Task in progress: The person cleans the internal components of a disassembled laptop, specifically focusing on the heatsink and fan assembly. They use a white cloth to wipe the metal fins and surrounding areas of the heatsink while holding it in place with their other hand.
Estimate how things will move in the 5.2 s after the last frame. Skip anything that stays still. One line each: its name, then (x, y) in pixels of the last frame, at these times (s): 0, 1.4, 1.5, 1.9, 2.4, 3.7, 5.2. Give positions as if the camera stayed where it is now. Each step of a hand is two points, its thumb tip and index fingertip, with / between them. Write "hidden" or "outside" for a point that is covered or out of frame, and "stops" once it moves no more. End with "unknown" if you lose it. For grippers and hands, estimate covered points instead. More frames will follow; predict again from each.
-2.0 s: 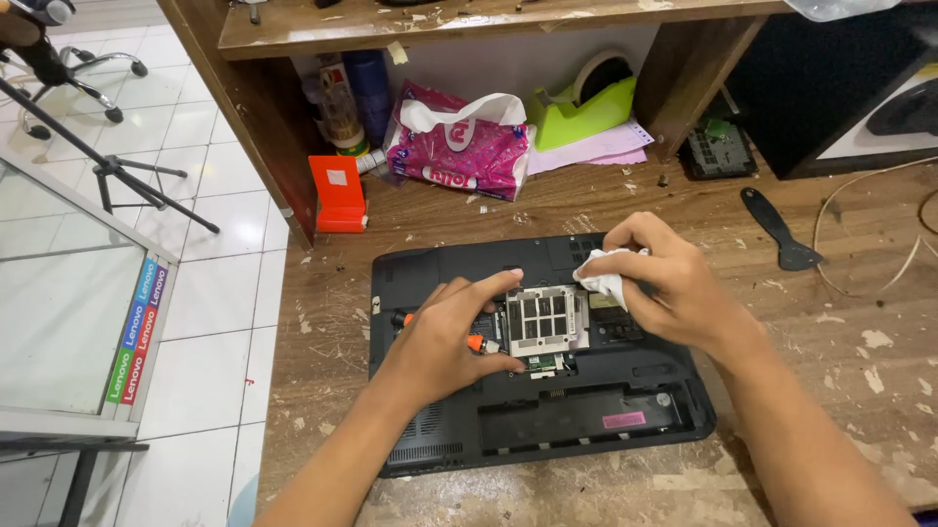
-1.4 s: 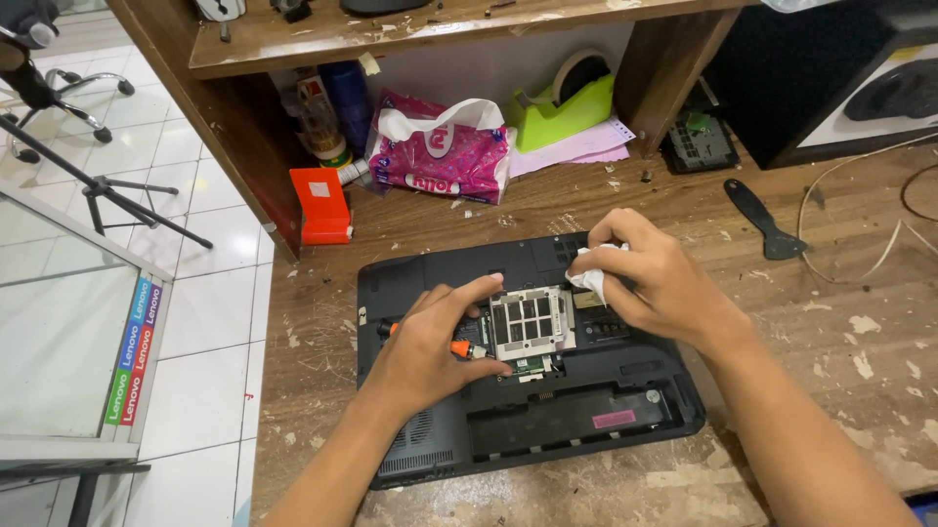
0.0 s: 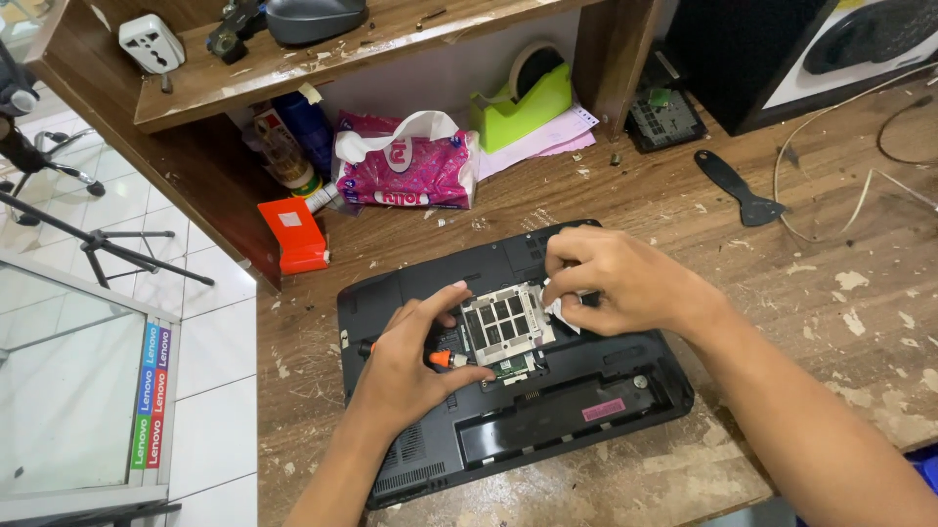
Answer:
crumpled white cloth: (560, 305) (543, 320) (550, 341) (554, 343) (549, 338) (550, 338) (522, 346)
right hand: (562, 290)/(562, 303) (547, 304)/(543, 321) (551, 323)/(549, 337) (552, 329)/(548, 345) (550, 323)/(536, 344) (550, 321)/(542, 342) (527, 328)/(526, 350)

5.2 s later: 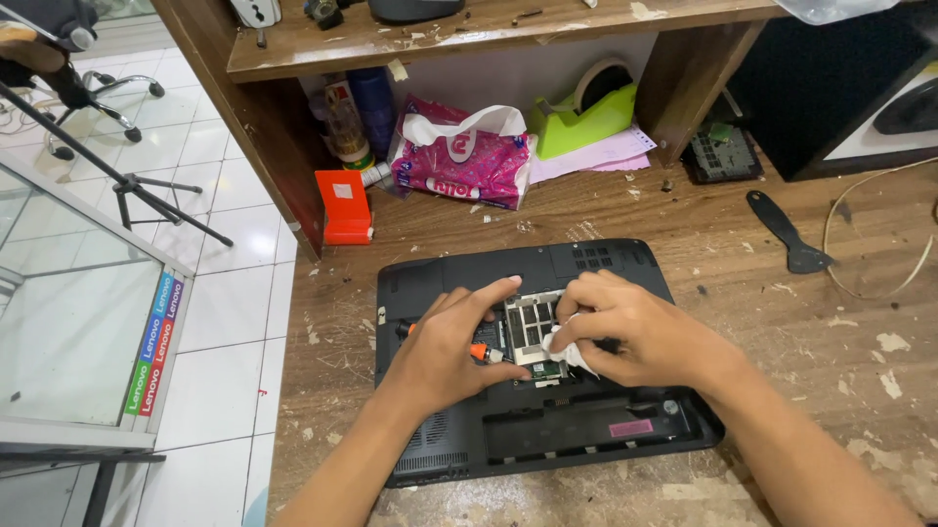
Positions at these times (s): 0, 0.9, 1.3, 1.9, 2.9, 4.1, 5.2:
crumpled white cloth: (566, 350) (556, 356) (550, 359) (555, 356) (571, 351) (556, 337) (567, 319)
right hand: (574, 333)/(570, 354) (566, 341)/(556, 363) (559, 346)/(558, 370) (565, 346)/(572, 367) (568, 337)/(580, 359) (570, 329)/(556, 344) (577, 300)/(554, 310)

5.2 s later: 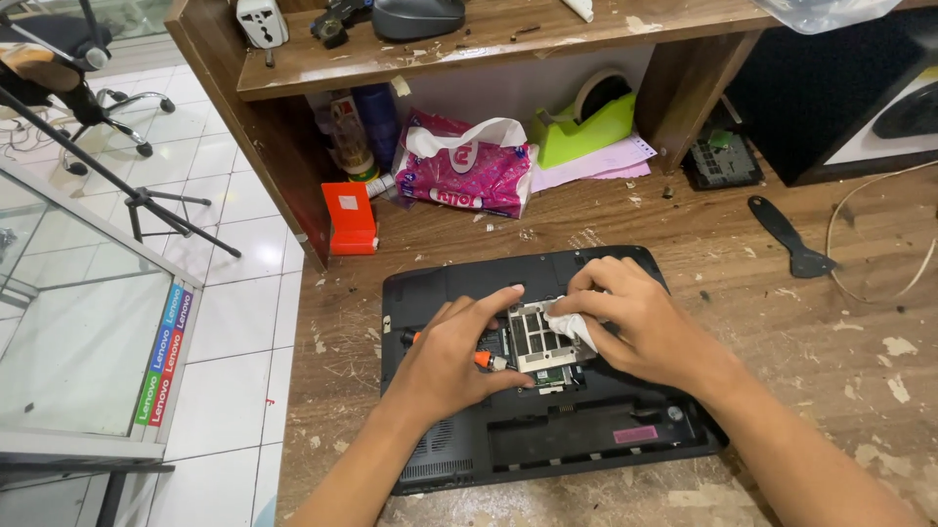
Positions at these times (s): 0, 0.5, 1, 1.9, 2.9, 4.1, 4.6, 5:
crumpled white cloth: (570, 326) (569, 336) (571, 327) (579, 328) (548, 346) (543, 355) (542, 338) (537, 344)
silver metal grid plate (heatsink): (542, 334) (541, 334) (543, 334) (545, 334) (537, 333) (530, 309) stops
left hand: (522, 388)/(516, 288) (523, 389)/(517, 287) (522, 388)/(516, 290) (517, 389)/(513, 290) (525, 386)/(515, 288) (516, 364)/(504, 279) stops
right hand: (579, 308)/(557, 317) (575, 319)/(561, 327) (582, 314)/(570, 323) (589, 308)/(582, 322) (553, 330)/(540, 334) (551, 340)/(533, 346) (556, 325)/(538, 329) (550, 330)/(530, 336)

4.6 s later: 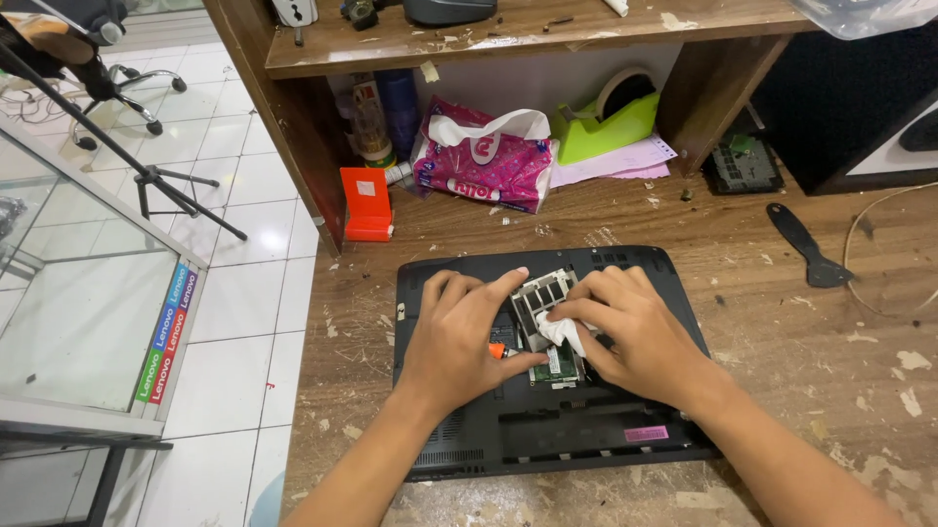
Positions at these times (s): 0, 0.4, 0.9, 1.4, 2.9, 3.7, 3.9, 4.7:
crumpled white cloth: (560, 332) (555, 338) (544, 330) (538, 339) (556, 314) (583, 298) (578, 293) (616, 291)
silver metal grid plate (heatsink): (545, 305) (548, 307) (552, 327) (545, 333) (555, 338) (561, 328) stops
left hand: (530, 359)/(523, 270) (536, 362)/(529, 274) (547, 377)/(536, 278) (548, 373)/(535, 274) (542, 370)/(527, 268) (531, 367)/(530, 268) stops
right hand: (574, 320)/(556, 323) (568, 324)/(549, 329) (563, 323)/(538, 315) (561, 332)/(537, 333) (586, 306)/(544, 302) (594, 291)/(569, 281) (591, 292)/(567, 278) (612, 283)/(592, 281)

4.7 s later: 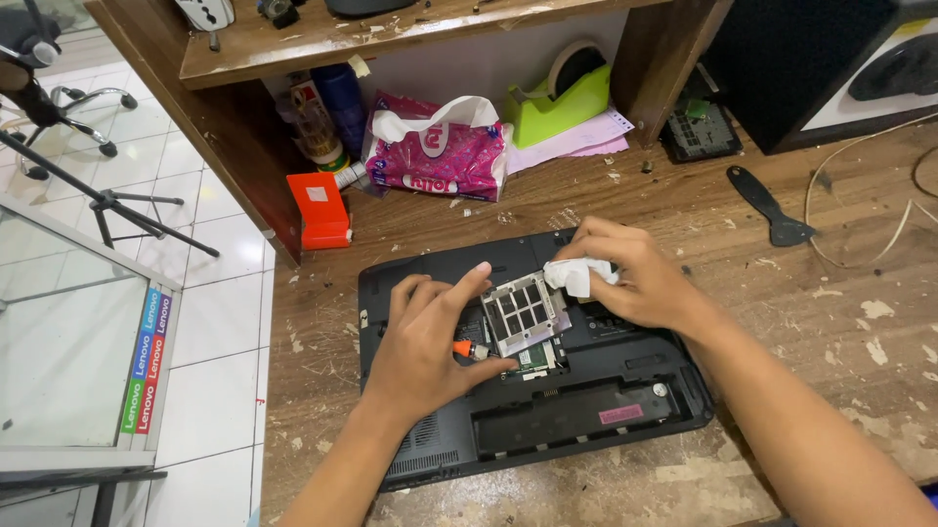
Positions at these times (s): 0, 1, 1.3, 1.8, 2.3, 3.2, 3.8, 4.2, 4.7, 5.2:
crumpled white cloth: (577, 274) (583, 299) (586, 302) (586, 314) stops
right hand: (573, 266)/(552, 266) (578, 296)/(564, 298) (578, 302)/(568, 307) (579, 312)/(570, 316) (580, 311)/(573, 318) (584, 311)/(566, 318) (579, 314)/(561, 321) stops

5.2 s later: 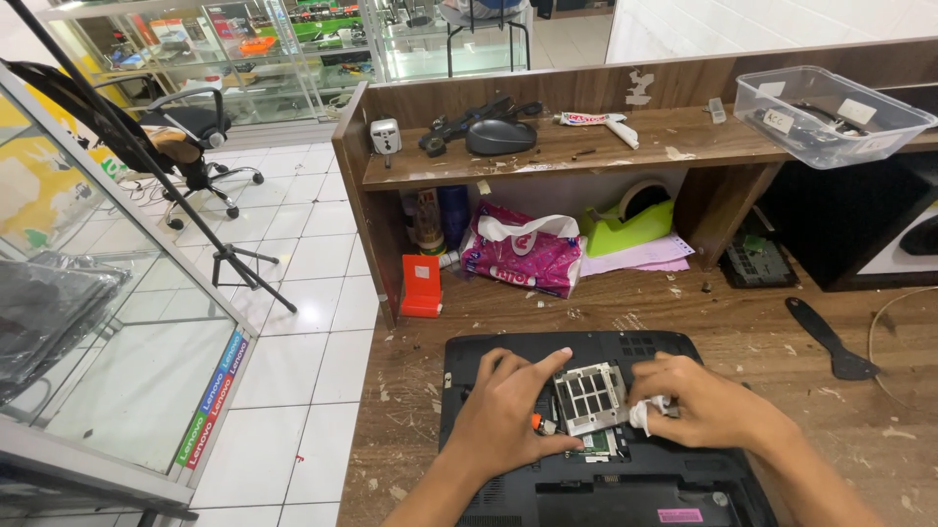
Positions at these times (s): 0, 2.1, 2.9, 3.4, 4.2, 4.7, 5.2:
crumpled white cloth: (648, 413) (689, 372) (647, 390) (629, 355) (646, 420) (641, 420) (642, 404)
right hand: (639, 412)/(630, 416) (775, 339)/(776, 332) (634, 395)/(618, 386) (614, 360)/(613, 352) (626, 399)/(623, 403) (619, 402)/(619, 406) (627, 391)/(623, 383)

